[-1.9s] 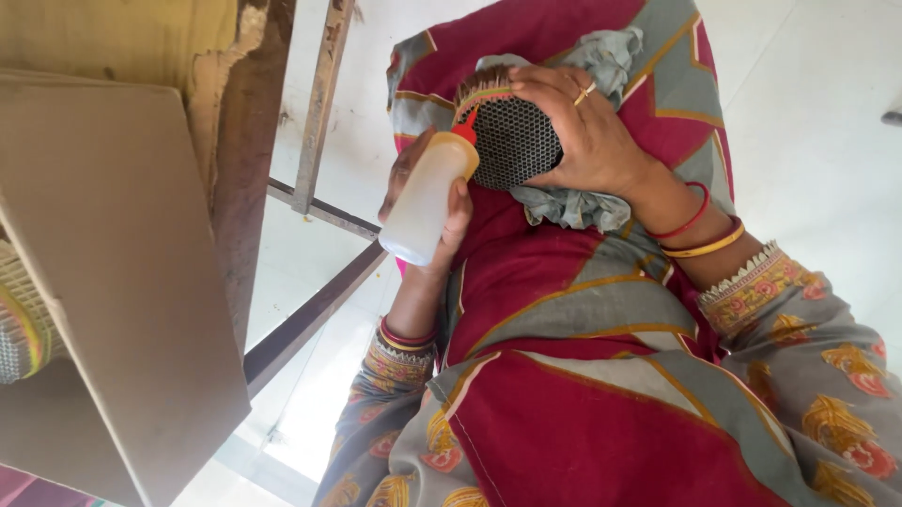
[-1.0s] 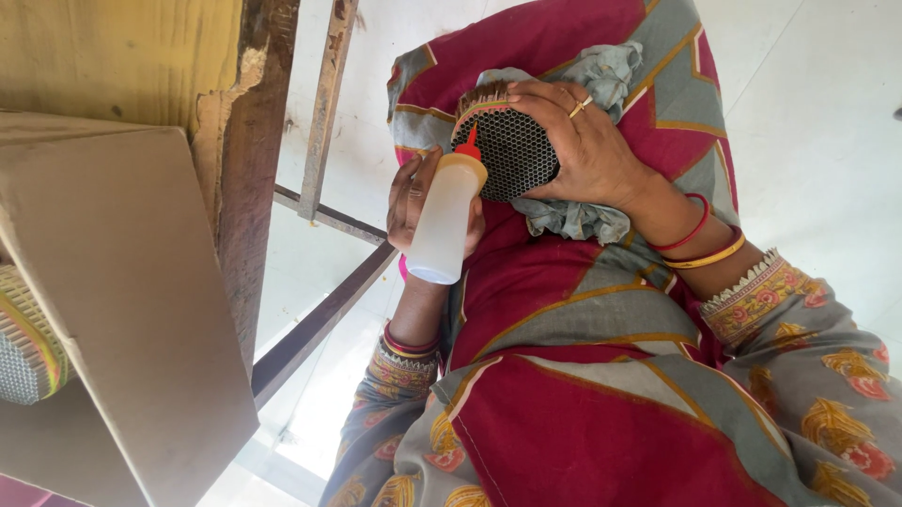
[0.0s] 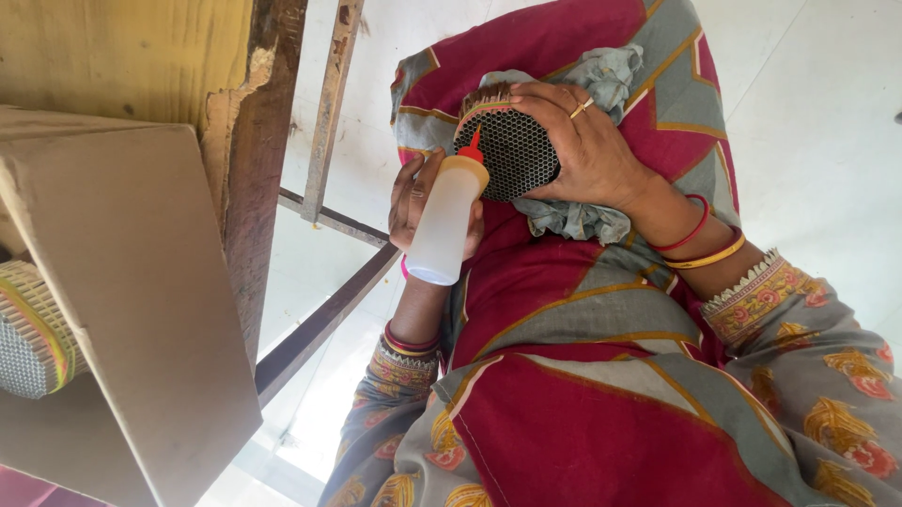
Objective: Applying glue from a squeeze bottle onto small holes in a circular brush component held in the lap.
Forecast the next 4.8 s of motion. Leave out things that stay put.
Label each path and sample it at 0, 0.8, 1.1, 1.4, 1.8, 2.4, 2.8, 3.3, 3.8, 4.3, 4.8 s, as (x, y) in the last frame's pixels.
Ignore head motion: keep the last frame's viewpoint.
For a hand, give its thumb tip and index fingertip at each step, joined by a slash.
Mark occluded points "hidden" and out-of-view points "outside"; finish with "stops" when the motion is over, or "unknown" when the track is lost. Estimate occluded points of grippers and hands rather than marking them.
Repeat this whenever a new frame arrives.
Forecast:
translucent squeeze bottle with red nozzle: (447, 218) (453, 214) (452, 218) (454, 215) (456, 217) (457, 219) (460, 222) (459, 225) (457, 232) (459, 229) (456, 237)
left hand: (481, 194)/(456, 172) (483, 188)/(463, 172) (485, 197)/(458, 174) (486, 190)/(459, 169) (486, 192)/(462, 172) (487, 193)/(463, 174) (490, 197)/(465, 176) (491, 204)/(461, 177) (490, 210)/(467, 188) (499, 204)/(458, 171) (496, 211)/(462, 180)
right hand: (516, 194)/(518, 102) (513, 191)/(519, 98) (516, 193)/(518, 97) (516, 192)/(520, 96) (516, 193)/(522, 96) (510, 192)/(525, 92) stops

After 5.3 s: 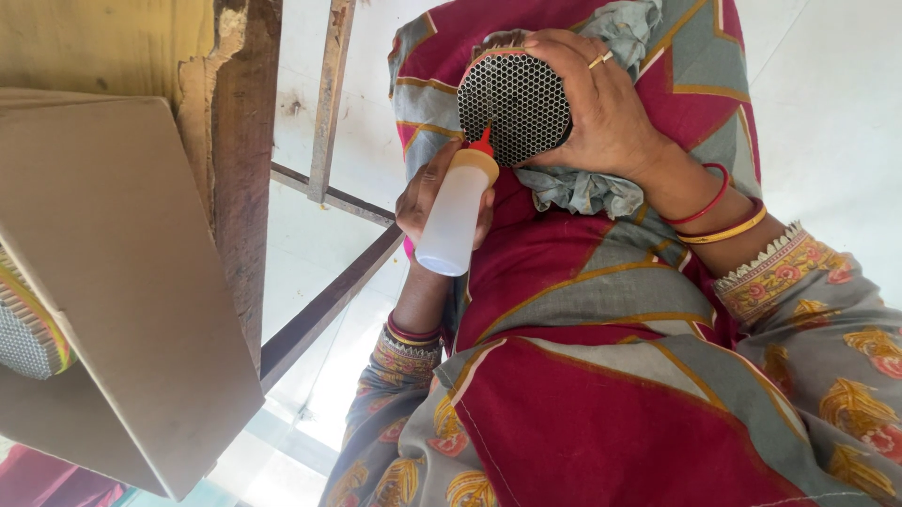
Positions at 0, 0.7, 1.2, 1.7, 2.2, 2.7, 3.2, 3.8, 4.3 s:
translucent squeeze bottle with red nozzle: (457, 210) (459, 217) (459, 219) (459, 222) (458, 226) (458, 230) (458, 232) (459, 237) (435, 217)
left hand: (495, 181)/(464, 156) (498, 189)/(459, 154) (498, 192)/(460, 159) (498, 197)/(461, 162) (498, 200)/(465, 171) (498, 204)/(466, 180) (497, 208)/(466, 178) (496, 212)/(462, 184) (470, 188)/(445, 161)

